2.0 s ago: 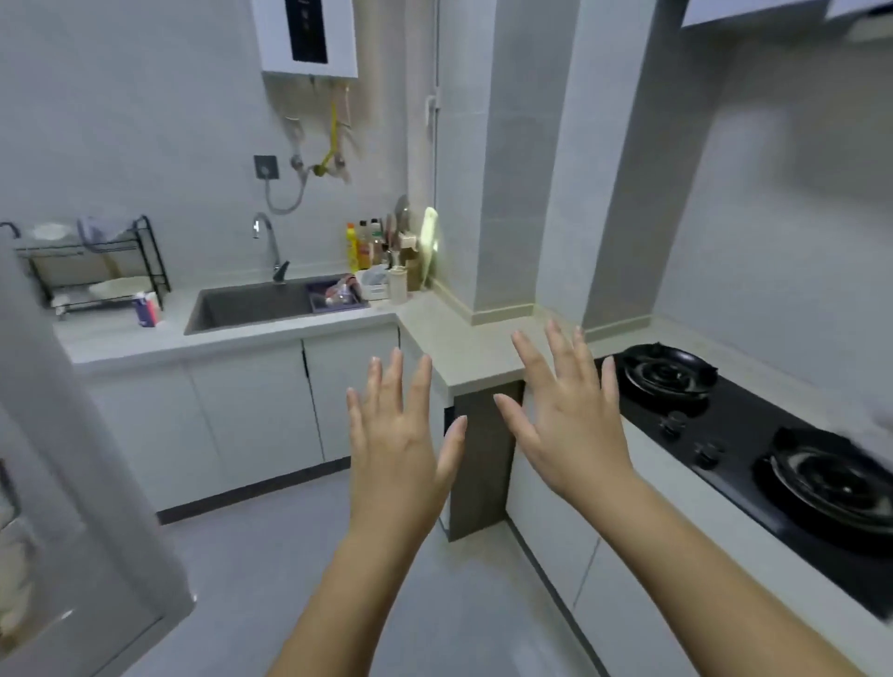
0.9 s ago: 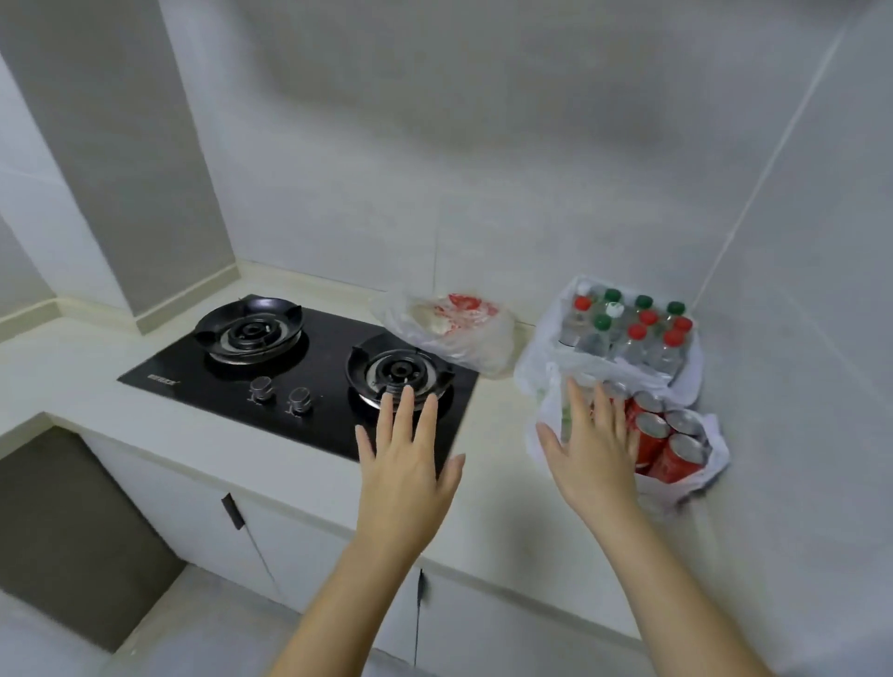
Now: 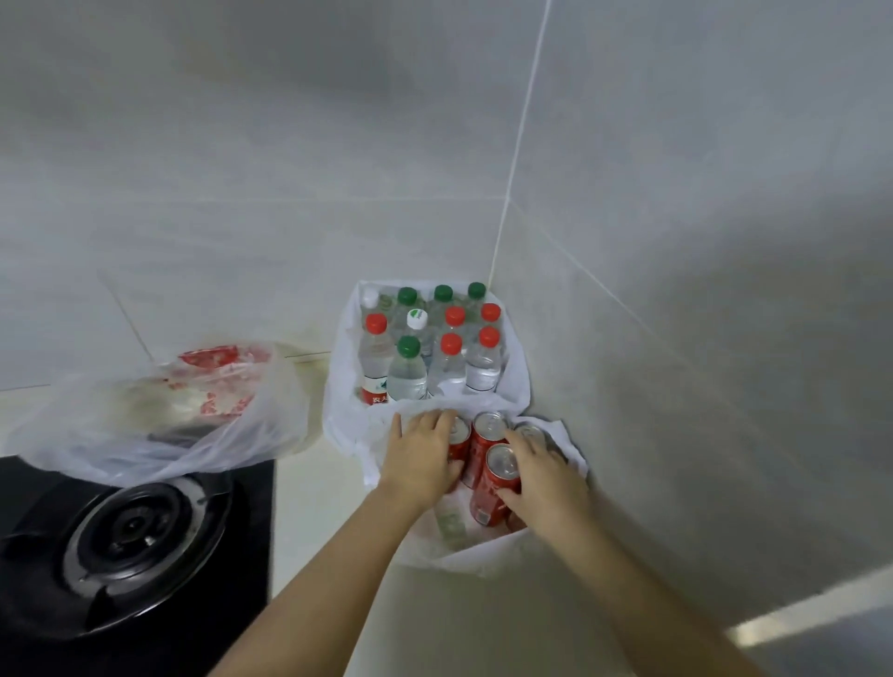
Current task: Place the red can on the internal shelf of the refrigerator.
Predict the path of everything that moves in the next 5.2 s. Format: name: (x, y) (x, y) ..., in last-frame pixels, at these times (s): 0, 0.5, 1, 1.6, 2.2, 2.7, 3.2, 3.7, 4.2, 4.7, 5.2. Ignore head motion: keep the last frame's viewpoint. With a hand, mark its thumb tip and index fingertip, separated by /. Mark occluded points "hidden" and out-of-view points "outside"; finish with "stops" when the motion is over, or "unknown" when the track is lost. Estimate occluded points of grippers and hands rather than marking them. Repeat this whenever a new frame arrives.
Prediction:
red cola can: (455, 445) (454, 451) (423, 479) (416, 505) (410, 504) (406, 490) (305, 461) outside hidden hidden hidden
red cola can: (495, 484) (492, 485) (463, 496) (454, 499) (458, 500) (458, 478) (394, 435) outside hidden hidden hidden
left hand: (458, 453)/(453, 403) (457, 451)/(451, 407) (428, 476)/(414, 439) (427, 510)/(410, 465) (433, 535)/(411, 491) (421, 521)/(406, 473) (361, 501)/(306, 462) outside unknown
right hand: (498, 482)/(504, 417) (492, 487)/(486, 421) (463, 495)/(458, 429) (449, 505)/(446, 440) (436, 533)/(448, 493) (431, 514)/(447, 476) (372, 493)/(387, 435) outside unknown

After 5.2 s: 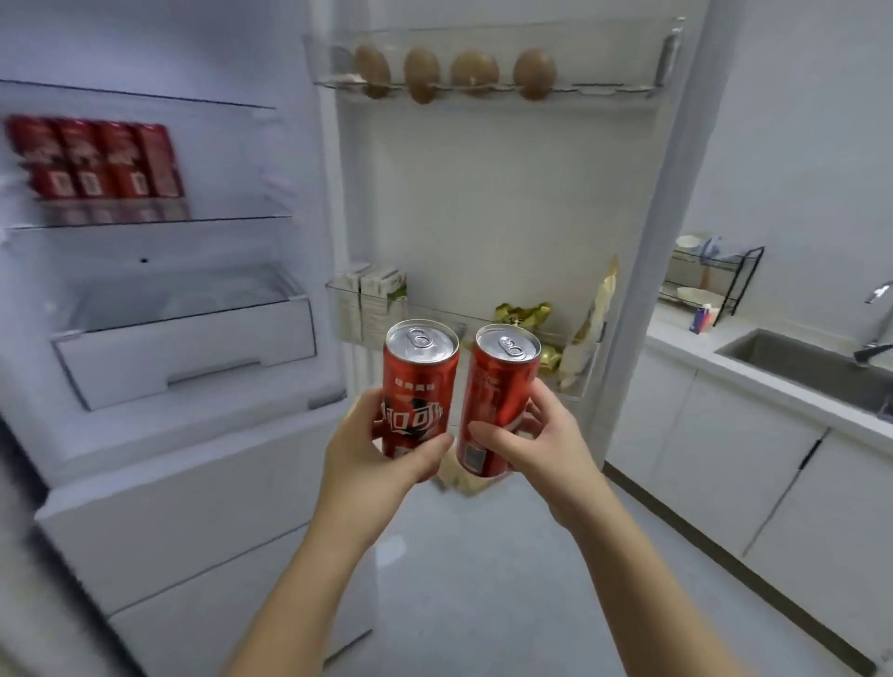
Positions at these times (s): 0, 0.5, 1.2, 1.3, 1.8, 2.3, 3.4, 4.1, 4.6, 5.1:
red cola can: (419, 388) (251, 378) (201, 327) (193, 311) (137, 234) (120, 154) (160, 169) (183, 164) (192, 161) (192, 158)
red cola can: (498, 399) (344, 348) (300, 297) (292, 286) (207, 218) (163, 157) (194, 163) (209, 161) (214, 157) (215, 156)
left hand: (452, 442)/(422, 398) (304, 406)/(259, 375) (251, 339)/(187, 311) (242, 326)/(178, 297) (176, 250)/(131, 224) (147, 171)/(115, 149) (184, 176)/(158, 166) (198, 184)/(175, 186) (203, 180)/(186, 188) (200, 173)/(197, 181)
right hand: (469, 432)/(487, 381) (314, 388)/(319, 337) (270, 328)/(280, 286) (261, 316)/(274, 276) (195, 240)/(214, 213) (160, 171)/(181, 147) (185, 170)/(207, 155) (205, 182)/(226, 178) (215, 178)/(237, 173) (224, 180)/(228, 181)

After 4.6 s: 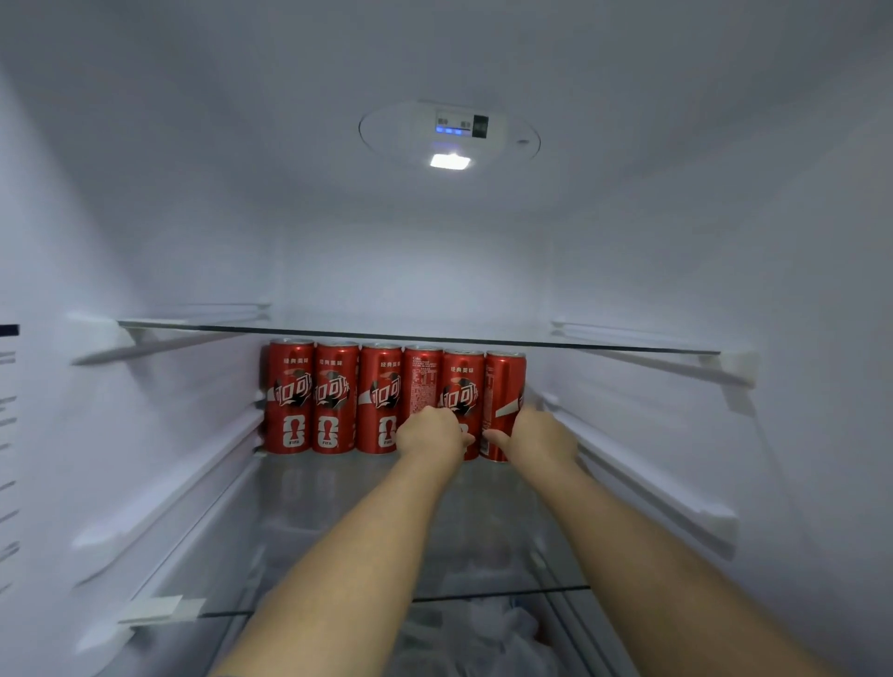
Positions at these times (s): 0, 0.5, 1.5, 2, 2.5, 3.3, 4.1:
left hand: (469, 430)/(441, 438) (468, 419)/(459, 429) (476, 428)/(480, 414) (592, 465)/(553, 404) unknown
right hand: (488, 427)/(518, 417) (498, 429)/(500, 426) (505, 443)/(521, 396) (726, 623)/(655, 492) unknown

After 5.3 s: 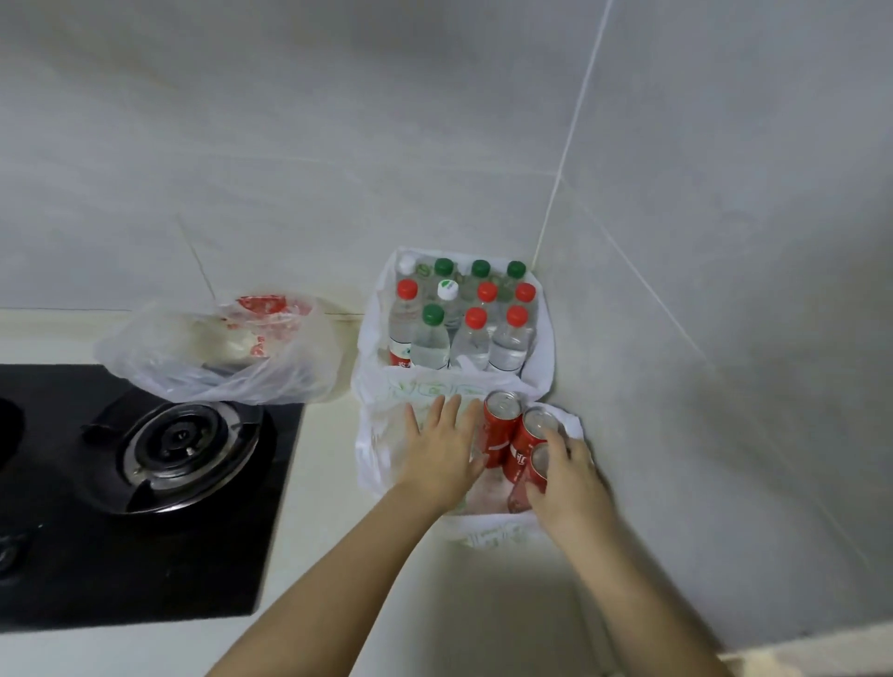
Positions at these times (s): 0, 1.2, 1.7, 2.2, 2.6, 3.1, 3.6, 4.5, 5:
red cola can: (498, 427) (427, 452) (422, 460) (420, 462) (420, 465) (385, 379) (258, 349) outside hidden
red cola can: (532, 477) (482, 464) (470, 462) (478, 461) (478, 463) (468, 390) (394, 340) (42, 415) hidden
left hand: (485, 443)/(473, 391) (432, 453)/(427, 398) (427, 468)/(418, 413) (428, 496)/(414, 445) (440, 498)/(419, 458) (403, 429)/(386, 396) (292, 420)/(259, 385) outside unknown
right hand: (530, 477)/(545, 419) (477, 461)/(510, 401) (463, 461)/(490, 406) (447, 494)/(478, 453) (448, 498)/(476, 462) (432, 431)/(461, 395) (345, 403)/(379, 345) (3, 548)/(17, 427) unknown

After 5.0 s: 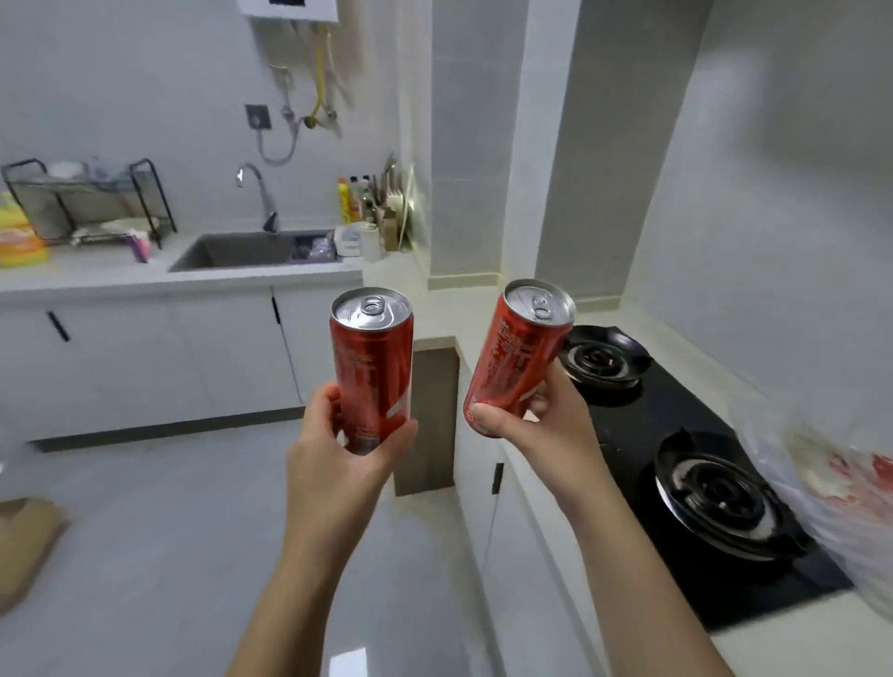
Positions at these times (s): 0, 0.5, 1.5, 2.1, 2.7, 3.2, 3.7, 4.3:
red cola can: (373, 368) (23, 454) hidden hidden hidden hidden hidden hidden
red cola can: (518, 357) (211, 378) hidden hidden hidden hidden hidden hidden
left hand: (416, 427)/(374, 388) (114, 504)/(30, 476) unknown
right hand: (469, 410)/(500, 352) (186, 451)/(205, 381) unknown

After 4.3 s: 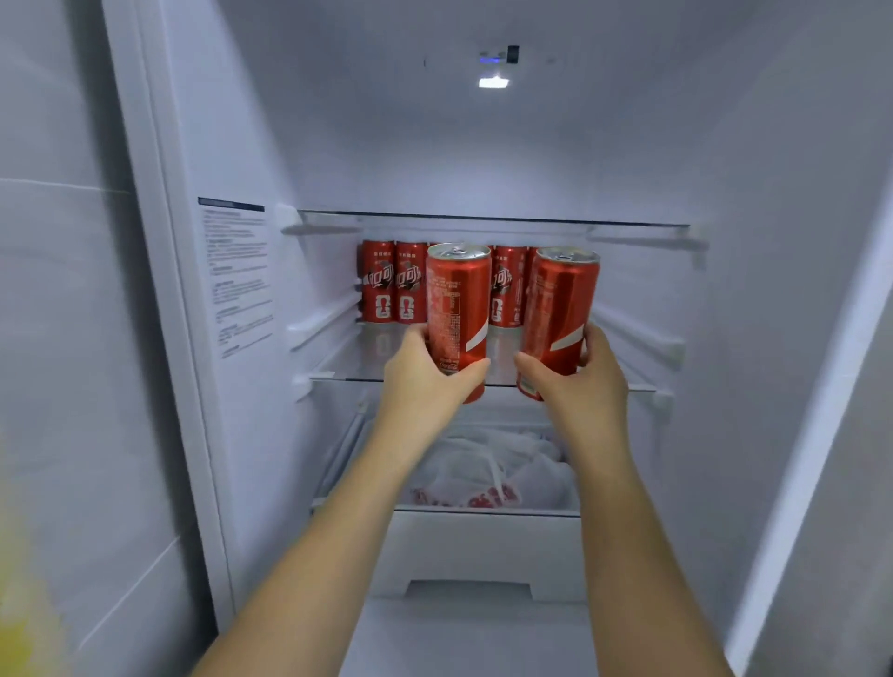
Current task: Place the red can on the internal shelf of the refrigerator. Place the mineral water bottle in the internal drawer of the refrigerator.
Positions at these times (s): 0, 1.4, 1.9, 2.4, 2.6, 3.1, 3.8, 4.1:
red cola can: (458, 318) (498, 291) (502, 291) (519, 289) (527, 289) (526, 289) (524, 287) (529, 292)
red cola can: (557, 321) (567, 292) stops
left hand: (487, 358)/(453, 328) (516, 320)/(489, 317) (517, 319)/(487, 300) (529, 318)/(502, 316) (538, 318)/(508, 318) (539, 317)/(509, 319) (540, 311)/(502, 302) (667, 402)/(607, 351)
right hand: (517, 357)/(551, 326) (546, 312)/(574, 317) (561, 315)/(577, 316) (578, 323)/(577, 323) (575, 323)/(575, 323) (573, 325)/(573, 328) (623, 369)/(604, 299) outside

